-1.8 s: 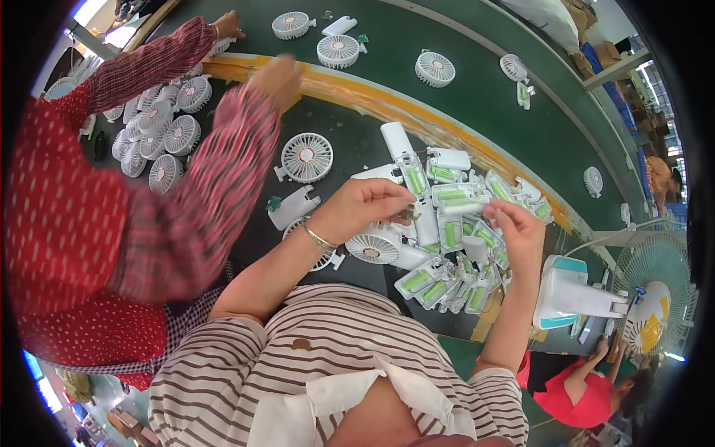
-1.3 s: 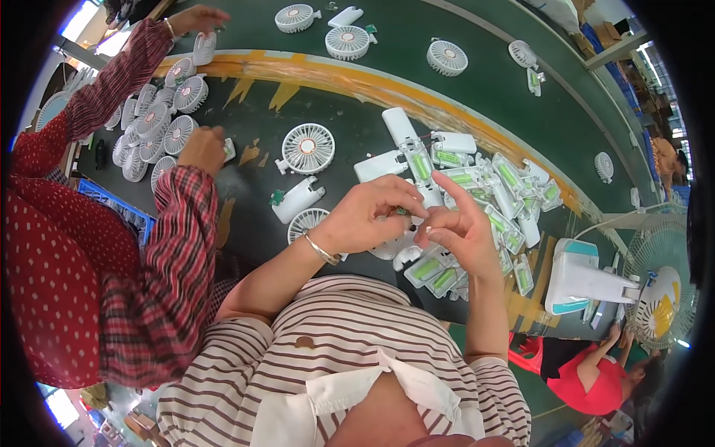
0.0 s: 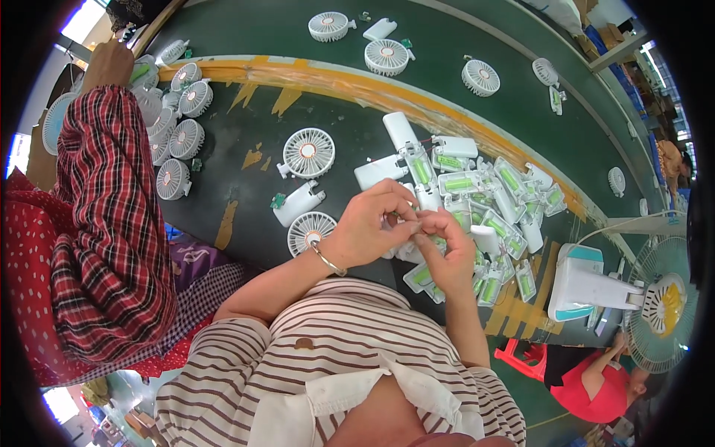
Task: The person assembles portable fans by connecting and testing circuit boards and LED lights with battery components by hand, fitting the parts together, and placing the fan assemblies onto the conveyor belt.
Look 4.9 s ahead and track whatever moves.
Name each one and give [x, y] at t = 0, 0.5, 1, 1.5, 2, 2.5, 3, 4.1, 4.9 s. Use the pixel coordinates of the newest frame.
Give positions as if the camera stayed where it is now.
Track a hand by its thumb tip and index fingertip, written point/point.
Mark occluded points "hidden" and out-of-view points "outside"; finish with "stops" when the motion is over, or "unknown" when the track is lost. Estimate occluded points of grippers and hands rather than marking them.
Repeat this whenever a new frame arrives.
white round fan head with circuit board: [388, 247] [387, 246] [386, 248] [383, 249] [381, 246] [379, 248] [400, 228] [522, 193] [381, 229]
white fan handle with green battery: hidden [431, 258] [437, 269] hidden hidden hidden [443, 227] hidden hidden
left hand: [411, 226]/[411, 221] [410, 223]/[421, 211] [410, 229]/[417, 216] [403, 231]/[408, 217] [407, 226]/[409, 213] [411, 226]/[408, 214] [428, 202]/[435, 185] [504, 106]/[519, 134] [394, 191]/[405, 173]
right hand: [416, 232]/[421, 221] [432, 231]/[431, 223] [429, 238]/[429, 212] [427, 240]/[427, 217] [426, 234]/[428, 215] [423, 231]/[435, 214] [454, 211]/[458, 184] [493, 210]/[551, 182] [379, 270]/[419, 219]

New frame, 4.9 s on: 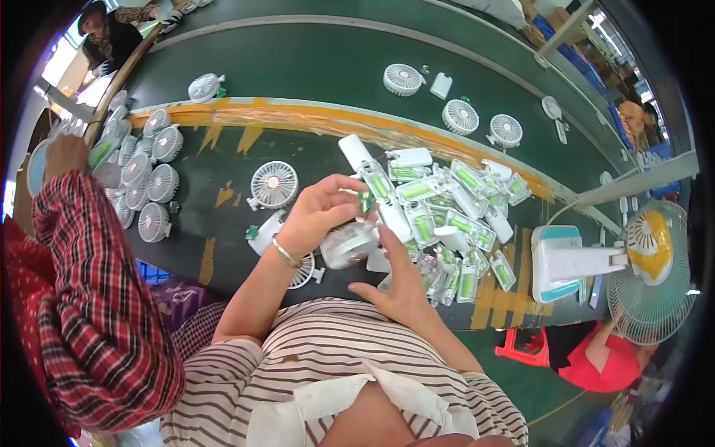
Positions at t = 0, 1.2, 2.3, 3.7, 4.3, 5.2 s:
white round fan head with circuit board: [350, 245] [352, 248] [363, 257] [368, 252] [360, 249] [357, 252]
white fan handle with green battery: hidden [408, 230] [400, 252] [407, 253] [398, 254] [386, 249]
white round fan head with circuit board: [460, 116] [460, 116] [454, 113] [326, 173] stops
left hand: [356, 209]/[364, 190] [369, 231]/[379, 222] [380, 246]/[388, 242] [383, 238]/[392, 229] [378, 232]/[387, 214] [377, 239]/[379, 217]
right hand: [355, 284]/[385, 231] [437, 229]/[431, 218] [439, 131]/[456, 103] [426, 244]/[421, 235] [402, 245]/[402, 236] [399, 238]/[395, 229]

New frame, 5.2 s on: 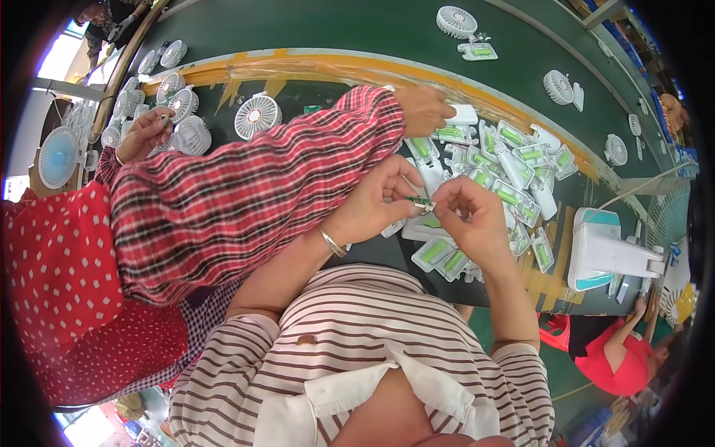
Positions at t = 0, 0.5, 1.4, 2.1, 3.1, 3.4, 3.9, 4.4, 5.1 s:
white round fan head with circuit board: [392, 227] [409, 182] [448, 60] [481, 71] stops
white fan handle with green battery: [425, 228] [424, 230] [484, 43] [462, 50] stops
white round fan head with circuit board: [358, 132] [358, 132] [358, 132] [358, 132] [400, 237] [386, 228] [383, 227] [378, 234] [379, 238]
white fan handle with green battery: hidden hidden hidden [458, 147] [444, 233] [430, 227] [423, 220] [419, 220] [415, 225]
left hand: [415, 210]/[418, 184] [410, 213]/[421, 190] [448, 19]/[445, 9] [344, 109]/[320, 117] [422, 198]/[438, 175] [420, 204]/[431, 187] [417, 204]/[424, 190] [414, 204]/[414, 189] [416, 204]/[413, 188]
right hand: [439, 211]/[436, 201] [437, 210]/[436, 205] [529, 171]/[519, 164] [454, 125]/[465, 130] [452, 207]/[454, 198] [443, 207]/[445, 193] [443, 205]/[452, 186] [440, 203]/[440, 196] [439, 210]/[433, 206]

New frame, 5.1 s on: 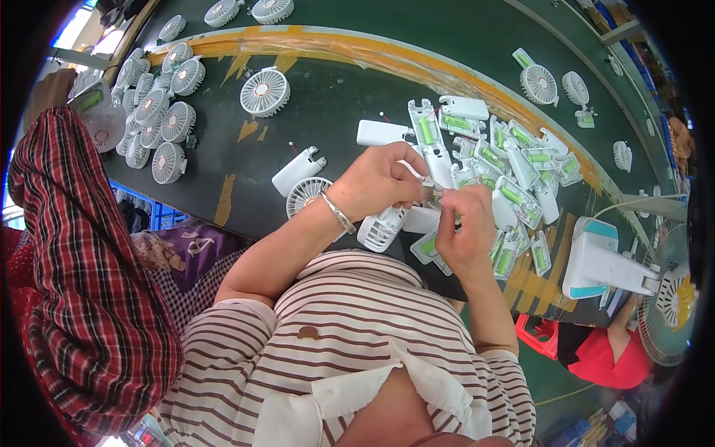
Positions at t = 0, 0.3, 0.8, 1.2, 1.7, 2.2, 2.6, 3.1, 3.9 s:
white fan handle with green battery: [422, 217] [426, 211] [433, 201] [439, 195] [431, 208] [453, 236] [456, 233] [452, 233] [434, 214]
left hand: [426, 193]/[423, 176] [428, 193]/[425, 176] [428, 194]/[425, 174] [427, 181]/[440, 169] [431, 190]/[433, 183] [427, 194]/[433, 186] [430, 186]/[439, 176] [422, 188]/[428, 176] [418, 185]/[424, 173]
right hand: [449, 203]/[445, 197] [451, 199]/[447, 203] [446, 205]/[444, 207] [457, 190]/[459, 183] [449, 195]/[457, 166] [440, 203]/[437, 194] [451, 196]/[450, 196] [449, 197]/[449, 199] [445, 188]/[445, 188]

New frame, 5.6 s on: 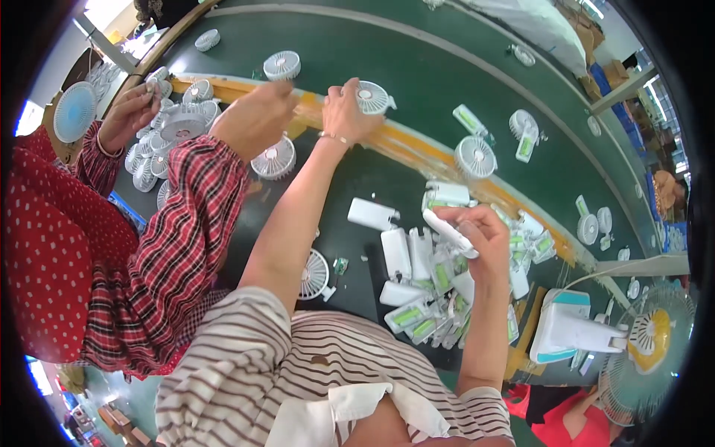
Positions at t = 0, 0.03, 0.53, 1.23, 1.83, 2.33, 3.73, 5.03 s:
white round fan head with circuit board: [370, 98] [374, 109] [369, 299] [377, 310] [378, 294] [369, 292] [372, 292] hidden
white fan handle with green battery: [449, 232] [451, 243] [453, 311] [487, 250] [441, 284] [427, 292] [422, 297] [421, 293]
left hand: [379, 119]/[356, 80] [380, 132]/[361, 88] [373, 296]/[375, 256] [403, 275]/[413, 253] [400, 266]/[411, 246] [399, 271]/[411, 257] [396, 273]/[403, 261] [390, 270]/[401, 260]
right hand: [458, 225]/[456, 220] [465, 234]/[464, 227] [460, 292]/[456, 290] [488, 227]/[486, 225] [432, 265]/[429, 259] [420, 271]/[424, 258] [420, 276]/[432, 275] [418, 273]/[426, 270]

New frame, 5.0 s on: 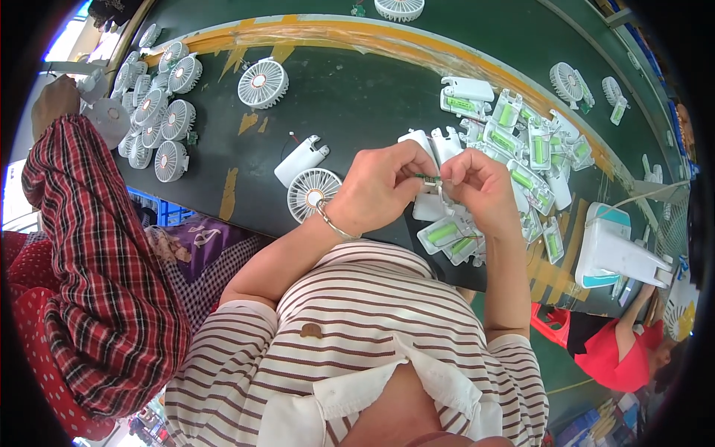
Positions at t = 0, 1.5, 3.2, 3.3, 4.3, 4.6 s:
white round fan head with circuit board: hidden [400, 209] outside outside outside outside
white fan handle with green battery: [452, 210] [454, 211] outside outside hidden hidden
white round fan head with circuit board: [399, 7] [399, 7] [498, 36] [499, 37] [404, 138] [364, 198]
white fan handle with green battery: hidden hidden [469, 186] [469, 186] [480, 174] [469, 171]
left hand: [413, 186]/[423, 173] [421, 186]/[426, 175] outside outside [363, 150]/[366, 124] [387, 172]/[398, 157]
right hand: [446, 186]/[455, 182] [449, 187]/[461, 172] [493, 55]/[507, 41] [492, 54]/[510, 35] [502, 169]/[500, 157] [483, 163]/[487, 161]

